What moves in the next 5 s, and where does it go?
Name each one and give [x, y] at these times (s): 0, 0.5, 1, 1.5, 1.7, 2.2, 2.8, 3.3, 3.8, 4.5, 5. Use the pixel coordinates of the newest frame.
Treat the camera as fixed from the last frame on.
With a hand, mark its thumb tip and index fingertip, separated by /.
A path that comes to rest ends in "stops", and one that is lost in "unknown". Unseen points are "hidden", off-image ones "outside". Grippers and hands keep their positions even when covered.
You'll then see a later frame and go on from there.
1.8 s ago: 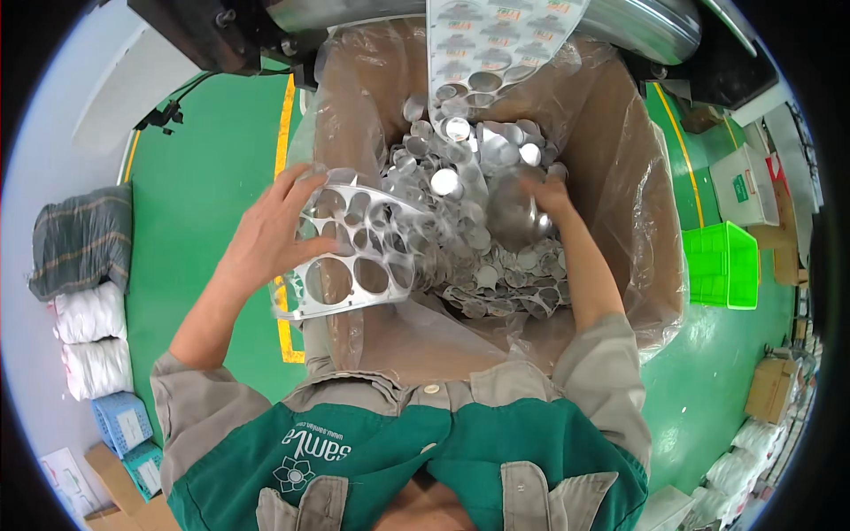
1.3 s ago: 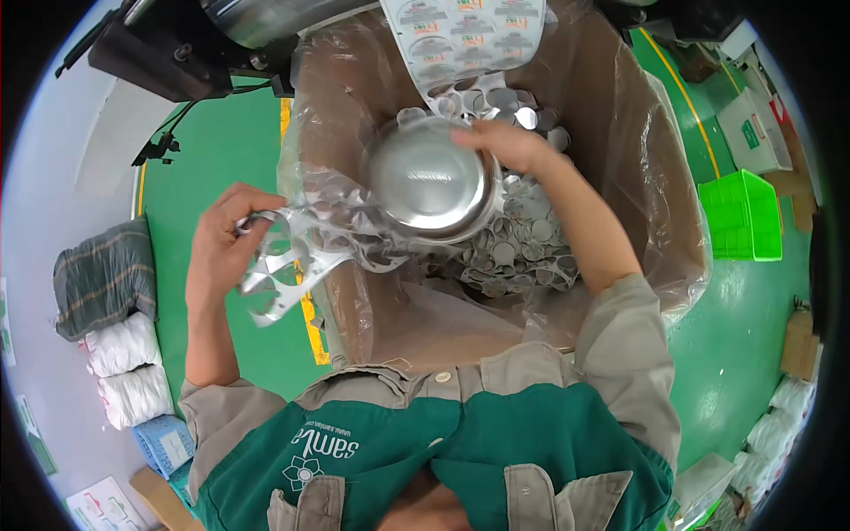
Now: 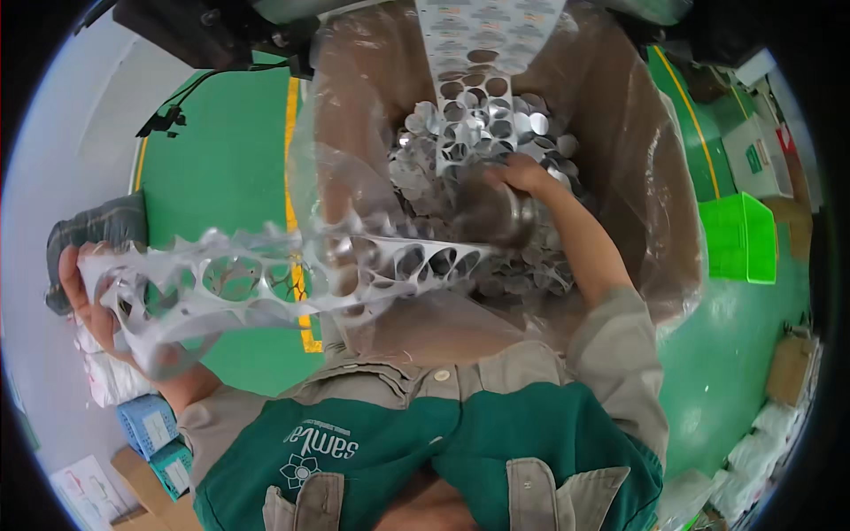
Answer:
stainless steel bowl: [491, 208] [472, 126] [526, 215] [520, 168] [539, 215] [500, 222] [491, 209] [536, 75] [453, 117] [438, 140] [460, 139]
perforated foil strip: [286, 279] [401, 267] [373, 183] [389, 205] [392, 210] [291, 247] [256, 310] [396, 273] [396, 246] [301, 200] [387, 272]
left hand: [106, 272]/[87, 240] [360, 285]/[376, 227] [277, 157]/[286, 139] [380, 187]/[377, 188] [375, 184]/[372, 185] [162, 199]/[182, 183] [66, 315]/[65, 282] [357, 329]/[347, 216] [333, 231]/[338, 184] [221, 189]/[235, 159] [290, 289]/[325, 260]
right hand: [485, 178]/[502, 158] [493, 111]/[498, 93] [501, 199]/[514, 176] [547, 148]/[549, 145] [522, 197]/[525, 176] [493, 184]/[500, 163] [486, 182]/[501, 165] [576, 82]/[548, 79] [517, 96]/[500, 85] [512, 99]/[482, 96] [492, 109]/[484, 106]

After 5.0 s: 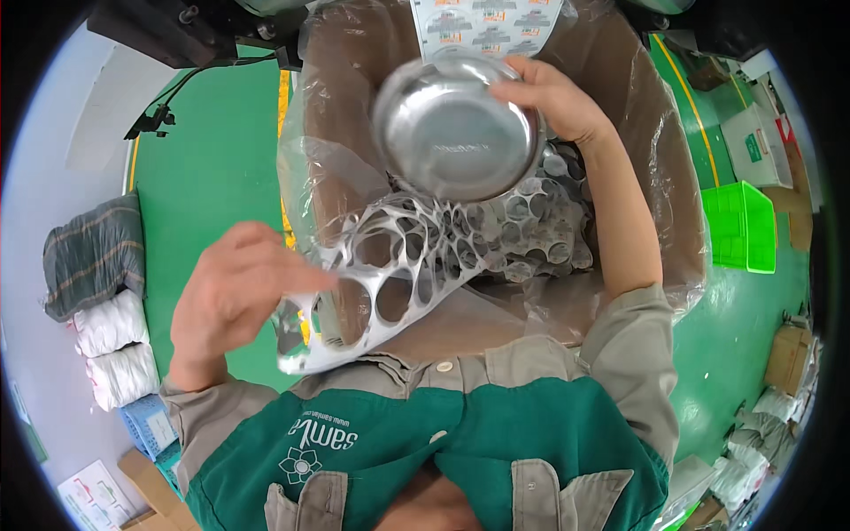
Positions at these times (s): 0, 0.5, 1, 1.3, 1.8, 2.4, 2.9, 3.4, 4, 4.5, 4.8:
stainless steel bowl: [458, 127] [474, 180] [531, 211] [489, 118] [529, 186] [538, 203] [432, 180] [540, 181] [530, 195] [518, 162] [544, 191]
perforated foil strip: [385, 272] [345, 245] [372, 243] [407, 237] [372, 204] [378, 226] [295, 332] [382, 273] [416, 316] [392, 274] [423, 237]
left hand: [282, 294]/[318, 264] [161, 248]/[171, 221] [218, 277]/[211, 239] [361, 286]/[374, 204] [226, 200]/[234, 169] [268, 252]/[271, 232] [190, 365]/[186, 327] [296, 228]/[290, 179] [331, 327]/[342, 304] [394, 237]/[367, 228] [414, 146]/[408, 138]
right hand: [493, 96]/[483, 93] [466, 164]/[471, 136] [527, 172]/[534, 155] [485, 113]/[497, 95] [514, 178]/[530, 155] [526, 177]/[543, 160] [502, 114]/[483, 118] [524, 163]/[528, 134] [499, 182]/[509, 156] [538, 136]/[549, 133] [527, 174]/[542, 157]

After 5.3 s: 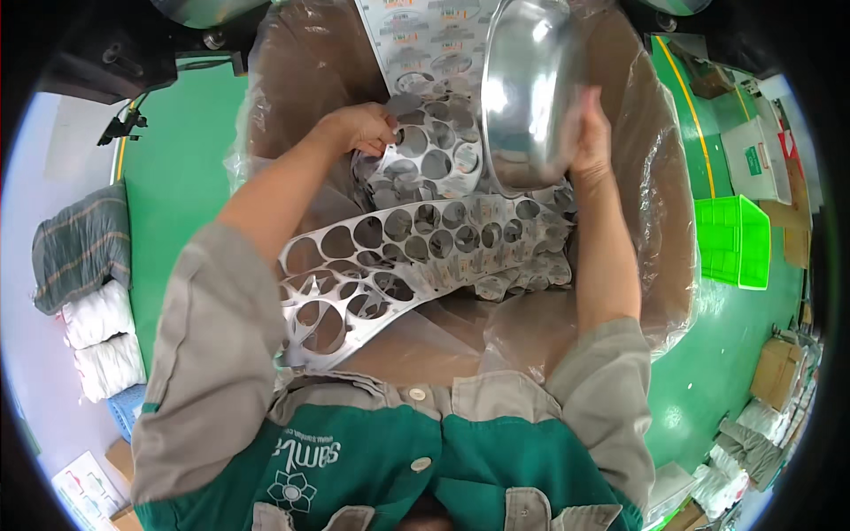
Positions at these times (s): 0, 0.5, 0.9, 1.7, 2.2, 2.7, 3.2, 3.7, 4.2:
stainless steel bowl: [531, 93] [511, 115] [508, 214] [490, 122] [435, 176] [504, 184] [499, 201] [423, 168] [397, 95]
perforated foil strip: [385, 252] [361, 254] [374, 241] [325, 297] [307, 309] [348, 266] [343, 248] [325, 269] [320, 301]
left hand: [396, 144]/[395, 132] [338, 121]/[343, 113] [326, 101]/[323, 94] [327, 218]/[332, 212] [283, 262]/[294, 248] [310, 179]/[321, 148] [235, 131]/[240, 103] [161, 139]/[203, 93] [143, 210]/[159, 205]
right hand: [579, 91]/[546, 88] [577, 87]/[557, 73] [488, 191]/[504, 166] [565, 77]/[529, 57] [451, 144]/[455, 125] [494, 157]/[512, 142] [486, 167]/[505, 149] [466, 144]/[461, 136] [591, 50]/[522, 24]

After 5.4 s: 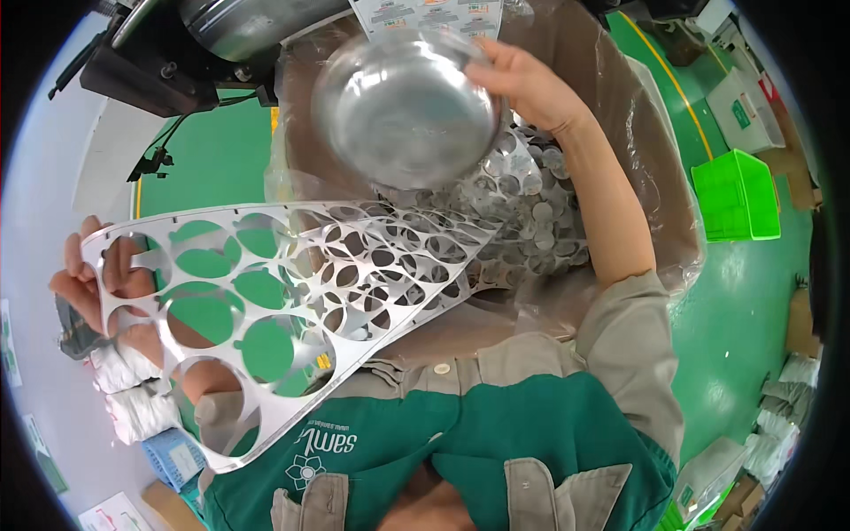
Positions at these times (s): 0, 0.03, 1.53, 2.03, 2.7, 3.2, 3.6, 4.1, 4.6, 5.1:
stainless steel bowl: [409, 109] [389, 96] [463, 182] [471, 63] [402, 92] [487, 150] [482, 198] [476, 126] [556, 204] [531, 177]
perforated foil strip: [305, 292] [305, 291] [336, 227] [345, 237] [339, 266] [343, 234] [306, 265] [373, 241] [359, 253] [369, 269]
left hand: [59, 273]/[86, 269] [51, 285]/[77, 281] [266, 157]/[267, 169] [259, 197]/[263, 183] [245, 159]/[250, 160] [218, 183]/[226, 183] [89, 323]/[104, 273] [329, 255]/[328, 191] [264, 241]/[260, 218] [342, 354]/[359, 302]
right hand: [484, 91]/[467, 83] [482, 49]/[452, 50] [468, 160]/[484, 147] [555, 53]/[512, 47] [522, 45]/[479, 42] [489, 122]/[481, 105] [487, 175]/[501, 153] [473, 117]/[476, 96] [519, 204]/[524, 180] [511, 178]/[515, 154]

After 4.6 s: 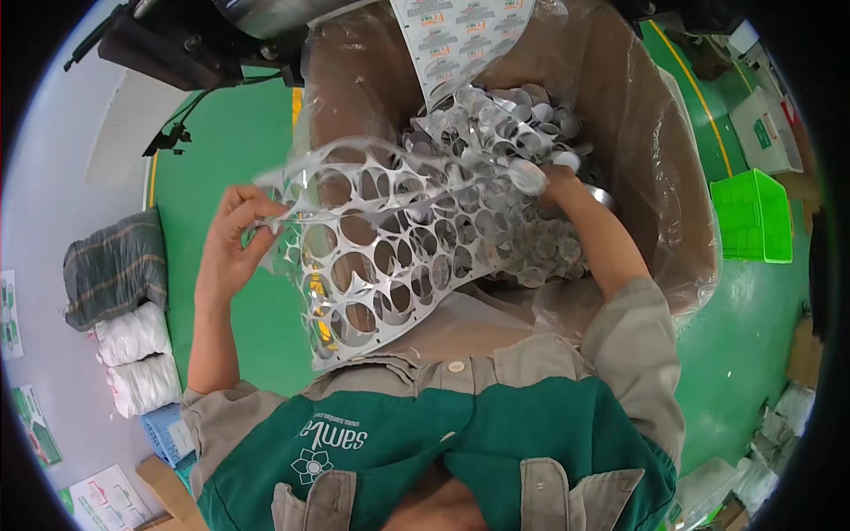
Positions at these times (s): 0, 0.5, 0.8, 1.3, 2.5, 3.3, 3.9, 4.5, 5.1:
stainless steel bowl: [574, 206] [552, 177] [482, 100] [548, 204] [544, 196] [512, 155] [565, 210] [551, 202] [542, 211]
perforated foil strip: [379, 246] [388, 263] [359, 203] [357, 179] [394, 196] [373, 198] [357, 199] [340, 227] [327, 255]
left hand: [282, 230]/[279, 205] [356, 348]/[376, 295] [278, 170]/[291, 164] [271, 159]/[281, 163] [288, 169]/[302, 149] [259, 205]/[267, 205] [181, 253]/[180, 241] [155, 269]/[158, 278] [159, 317]/[154, 306]
right hand: [537, 204]/[543, 180] [532, 178]/[537, 153] [558, 70]/[534, 57] [547, 198]/[545, 178] [514, 189]/[524, 169] [515, 131]/[515, 119] [551, 193]/[551, 172] [532, 179]/[543, 159] [514, 186]/[524, 167]

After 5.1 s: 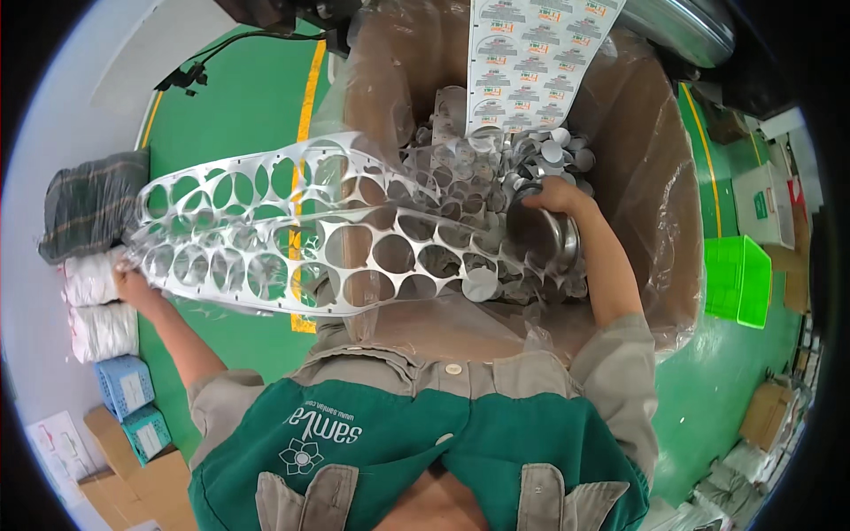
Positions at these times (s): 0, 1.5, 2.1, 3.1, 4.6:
stainless steel bowl: [542, 231] [548, 221] [528, 225] [528, 220] [501, 219]
perforated foil strip: [319, 232] [413, 210] [380, 271] [338, 267] [325, 211]
left hand: [135, 265]/[132, 253] [311, 185]/[334, 136] [231, 279]/[253, 258] [87, 243]/[82, 225] [130, 142]/[143, 111]
right hand: [521, 202]/[533, 186] [535, 196]/[544, 172] [513, 207]/[523, 186] [525, 211]/[531, 190] [519, 210]/[529, 192]

